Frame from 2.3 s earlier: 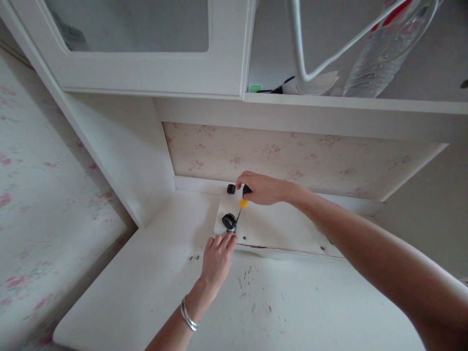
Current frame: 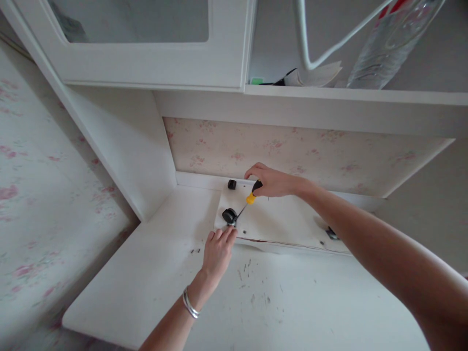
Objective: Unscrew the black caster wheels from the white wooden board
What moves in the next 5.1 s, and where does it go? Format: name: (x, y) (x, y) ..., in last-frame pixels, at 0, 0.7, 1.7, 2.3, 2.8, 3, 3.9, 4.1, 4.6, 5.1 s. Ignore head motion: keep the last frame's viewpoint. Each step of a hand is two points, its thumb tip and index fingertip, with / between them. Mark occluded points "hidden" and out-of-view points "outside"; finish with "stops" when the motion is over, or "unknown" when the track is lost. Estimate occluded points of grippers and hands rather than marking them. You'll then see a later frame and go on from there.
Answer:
yellow and black screwdriver: (251, 199) (253, 201) (276, 258) (257, 274) (254, 278) (254, 278) (235, 216) (231, 216) (228, 210) (227, 199)
small metal screw: hidden hidden (247, 215) (224, 230) (221, 234) (214, 238) (195, 248) hidden hidden hidden
left hand: (228, 240)/(237, 231) (228, 239)/(237, 231) (238, 248)/(240, 247) (222, 236)/(226, 239) (222, 237)/(225, 239) unknown
right hand: (252, 190)/(246, 181) (263, 197)/(252, 191) (292, 265)/(289, 267) (272, 277)/(267, 281) (270, 281)/(265, 285) (272, 280)/(267, 283) (241, 218)/(244, 213) (234, 214)/(237, 213) (232, 205)/(234, 202) (226, 194)/(229, 192)

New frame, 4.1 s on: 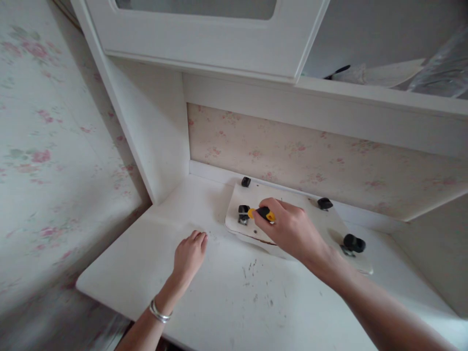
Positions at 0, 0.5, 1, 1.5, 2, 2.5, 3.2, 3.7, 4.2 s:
yellow and black screwdriver: (254, 214) (251, 207) (250, 196) (238, 198) (237, 199) (234, 201) (235, 194) (233, 204) (235, 202)
left hand: (206, 239)/(208, 238) (245, 242)/(243, 227) (240, 237)/(243, 226) (234, 235)/(242, 226) stops
right hand: (259, 212)/(261, 211) (257, 202)/(257, 199) (250, 190)/(252, 188) (238, 185)/(240, 185) (234, 185)/(237, 183) (228, 184)/(231, 181) (232, 175)/(236, 175) (230, 184)/(233, 184) (226, 182)/(236, 182)

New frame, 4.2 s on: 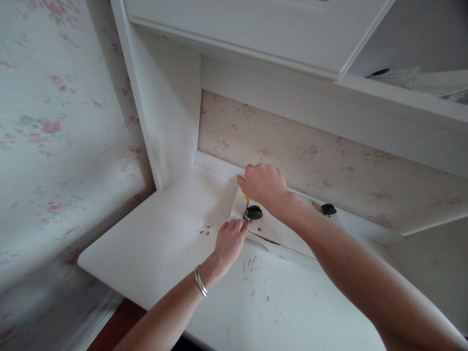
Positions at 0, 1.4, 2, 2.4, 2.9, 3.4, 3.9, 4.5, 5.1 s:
yellow and black screwdriver: (247, 198) (254, 193) (258, 194) (258, 193) (256, 193) stops
right hand: (241, 176)/(249, 178) (245, 181)/(255, 177) (259, 185)/(262, 183) (255, 183)/(259, 178) (260, 186)/(256, 182) (257, 184)/(253, 182) (254, 178)/(257, 182) (252, 179)/(254, 182) (245, 177)/(255, 178)

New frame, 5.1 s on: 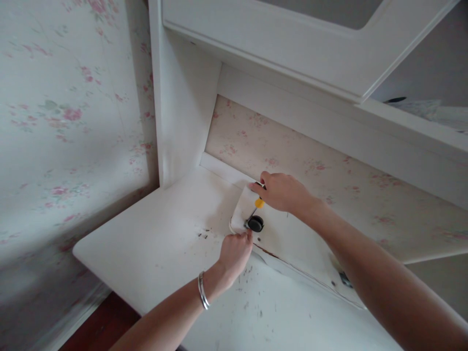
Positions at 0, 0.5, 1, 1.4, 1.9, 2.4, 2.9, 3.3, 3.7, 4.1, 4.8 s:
right hand: (254, 185)/(262, 187) (255, 184)/(263, 187) (261, 193)/(266, 194) (255, 189)/(269, 192) (259, 195)/(262, 194) (262, 189)/(267, 191) (260, 186)/(264, 189) (257, 183)/(261, 183) (261, 193)/(258, 190) (262, 186)/(262, 188) (256, 187)/(259, 183)

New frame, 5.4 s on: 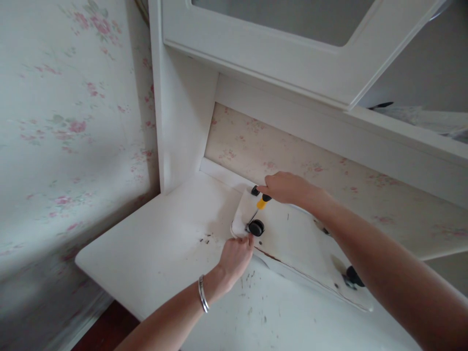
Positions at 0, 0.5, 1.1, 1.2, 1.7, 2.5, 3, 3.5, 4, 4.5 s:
right hand: (258, 187)/(267, 190) (262, 196)/(263, 196) (252, 191)/(252, 185) (252, 186)/(256, 183) (254, 185)/(260, 188) (258, 185)/(265, 188) (261, 180)/(253, 177) (265, 183)/(267, 182) (265, 192)/(260, 187) (262, 193)/(259, 186)

